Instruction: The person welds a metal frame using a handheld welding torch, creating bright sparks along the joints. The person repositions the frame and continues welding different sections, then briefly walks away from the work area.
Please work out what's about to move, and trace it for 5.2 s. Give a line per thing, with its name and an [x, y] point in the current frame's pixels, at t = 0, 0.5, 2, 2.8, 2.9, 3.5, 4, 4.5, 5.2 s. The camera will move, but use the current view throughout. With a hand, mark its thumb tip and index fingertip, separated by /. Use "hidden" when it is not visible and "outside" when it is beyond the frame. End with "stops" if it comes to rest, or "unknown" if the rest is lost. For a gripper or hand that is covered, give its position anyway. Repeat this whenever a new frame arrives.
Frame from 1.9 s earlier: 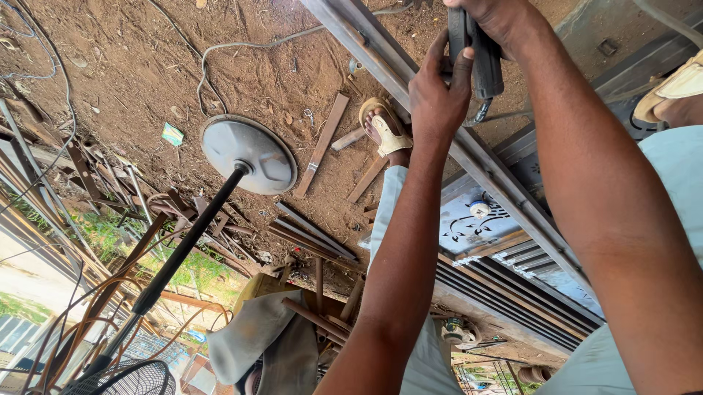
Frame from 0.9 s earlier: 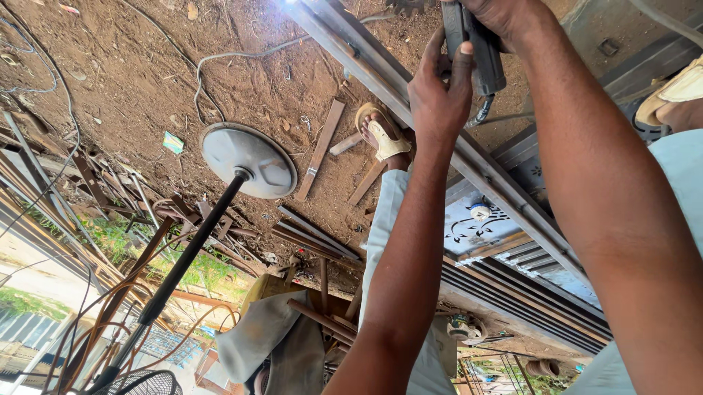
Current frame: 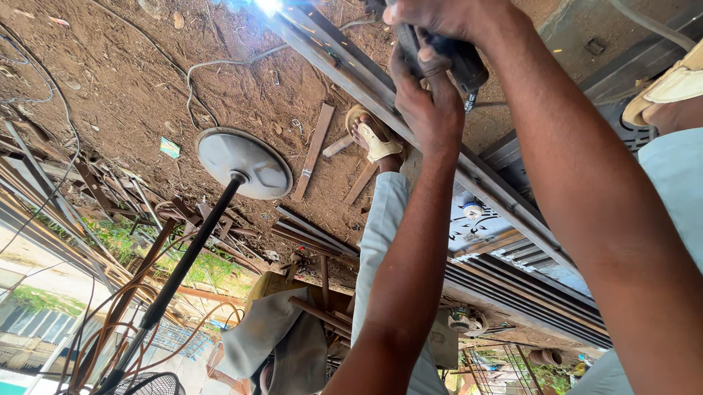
welding electrode holder: [437, 42] [400, 37] [347, 42] [360, 23] [362, 18] [371, 9] [369, 1] outside outside
left hand: [429, 49]/[406, 41] [396, 86]/[385, 70] [334, 53]/[315, 37] [350, 38]/[328, 18] [353, 34]/[332, 11] [364, 23]/outside [357, 14]/outside [363, 10]/outside [360, 7]/outside
right hand: [392, 21]/[416, 15] [363, 68]/[389, 1] [315, 15]/[335, 3] outside outside outside outside outside outside

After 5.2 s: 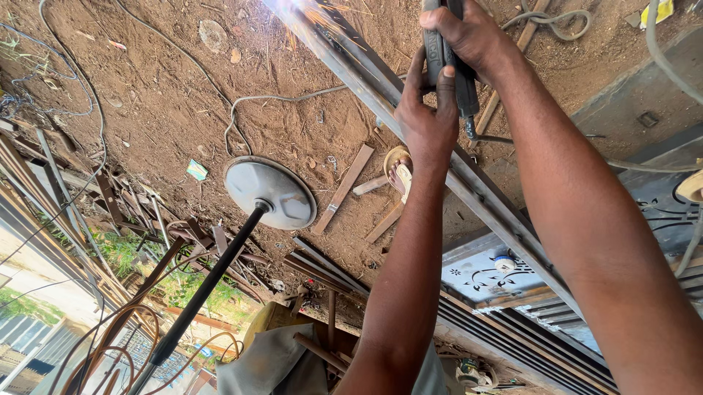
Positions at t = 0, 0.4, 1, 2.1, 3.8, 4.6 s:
welding electrode holder: [448, 53] [447, 53] [448, 53] [446, 58] [362, 49] [366, 38]
left hand: [453, 71]/[420, 50] [453, 68]/[419, 50] [453, 70]/[419, 51] [452, 71]/[418, 50] [339, 55]/[321, 39] [350, 50]/[332, 34]
right hand: [428, 25]/[435, 9] [427, 25]/[432, 12] [426, 25]/[431, 10] [425, 24]/[428, 28] [350, 8]/[366, 20] [348, 4]/[365, 13]

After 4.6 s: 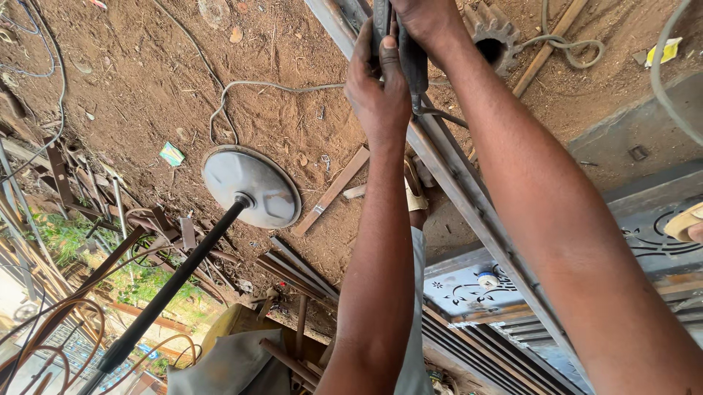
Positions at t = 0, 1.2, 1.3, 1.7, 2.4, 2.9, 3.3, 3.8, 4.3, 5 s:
welding electrode holder: [400, 33] [400, 33] [399, 34] [398, 36] [398, 38] [397, 37] [390, 46] [337, 195] [346, 154] [335, 152]
left hand: [389, 40]/[368, 21] [389, 40]/[368, 21] [389, 39]/[368, 21] [387, 43]/[367, 22] [389, 45]/[368, 24] [388, 45]/[367, 24] [377, 56]/[360, 40] [349, 208]/[358, 180] [367, 172]/[384, 153] [333, 170]/[364, 152]
right hand: outside/[394, 9] outside/[393, 1] outside/[394, 6] [387, 2]/[393, 10] [386, 3]/[396, 17] [386, 0]/[396, 17] [359, 5]/[378, 17] [349, 224]/[333, 179] [349, 190]/[347, 147] [340, 170]/[359, 165]

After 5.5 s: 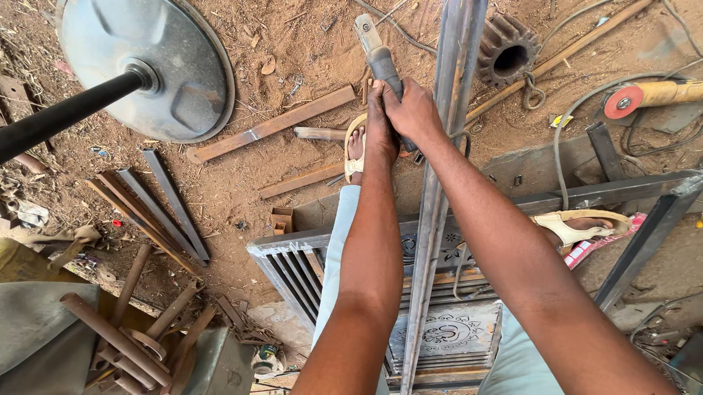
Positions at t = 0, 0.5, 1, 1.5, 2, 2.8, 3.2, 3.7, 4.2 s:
welding electrode holder: [383, 67] [382, 68] [378, 62] [378, 58] [380, 55] [377, 123] stops
left hand: [373, 83]/[398, 84] [369, 83]/[398, 83] [365, 75]/[387, 76] [364, 74]/[386, 74] [368, 72]/[385, 76] [369, 142]/[385, 136] [369, 137]/[379, 132] [370, 135]/[386, 133] [371, 136]/[379, 133]
right hand: [385, 87]/[400, 95] [381, 87]/[399, 93] [377, 79]/[392, 84] [379, 78]/[395, 84] [380, 71]/[393, 81] [377, 143]/[391, 144] stops

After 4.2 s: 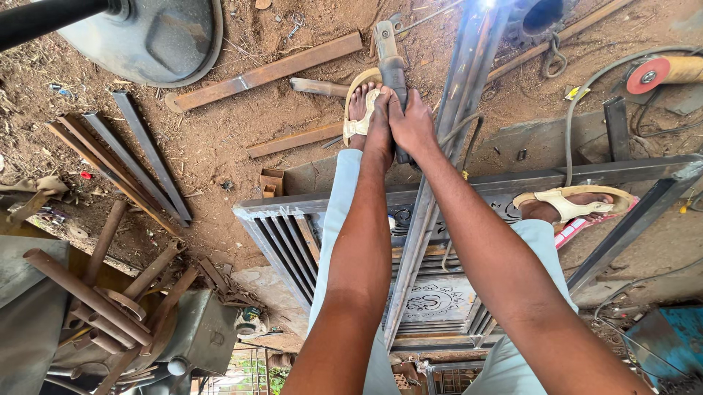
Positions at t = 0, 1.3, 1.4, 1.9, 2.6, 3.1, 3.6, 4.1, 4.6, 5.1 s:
welding electrode holder: [392, 74] [393, 72] [393, 72] [394, 72] [395, 71] [388, 134] [392, 148] [381, 138] [381, 135] [381, 132]
left hand: [381, 92]/[387, 90] [383, 90]/[389, 91] [383, 89]/[387, 87] [384, 88]/[391, 93] [385, 88]/[395, 94] [388, 149]/[393, 150] [387, 156]/[394, 159] [378, 144]/[389, 153] [376, 137]/[386, 148] [374, 136]/[384, 146]
right hand: [391, 96]/[405, 104] [393, 94]/[404, 102] [392, 93]/[404, 102] [394, 92]/[405, 101] [396, 91]/[403, 99] [388, 159]/[404, 145] [395, 168]/[411, 157] [383, 159]/[397, 160] [377, 157]/[393, 159] [377, 153]/[391, 156]

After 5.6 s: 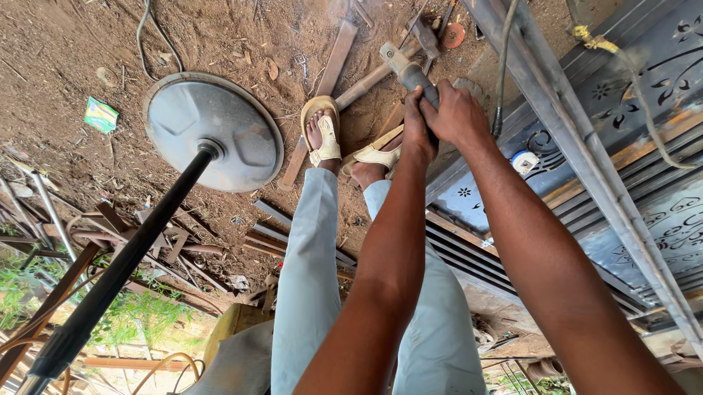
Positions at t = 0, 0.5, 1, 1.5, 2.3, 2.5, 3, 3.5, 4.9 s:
welding electrode holder: [415, 79] [416, 80] [415, 77] [415, 77] [415, 76] [415, 75] [413, 73] [434, 170] [441, 119]
left hand: [416, 88]/[438, 91] [416, 87]/[438, 89] [418, 86]/[437, 86] [418, 85]/[439, 88] [419, 85]/[437, 86] [418, 85]/[436, 87] [417, 84]/[434, 87] [448, 192]/[436, 171] [470, 128]/[471, 115]
right hand: [421, 102]/[441, 96] [420, 103]/[443, 93] [421, 101]/[445, 87] [422, 100]/[443, 90] [423, 100]/[445, 93] [422, 99]/[443, 92] [420, 97]/[439, 89] [434, 202]/[445, 183] [450, 114]/[445, 97]

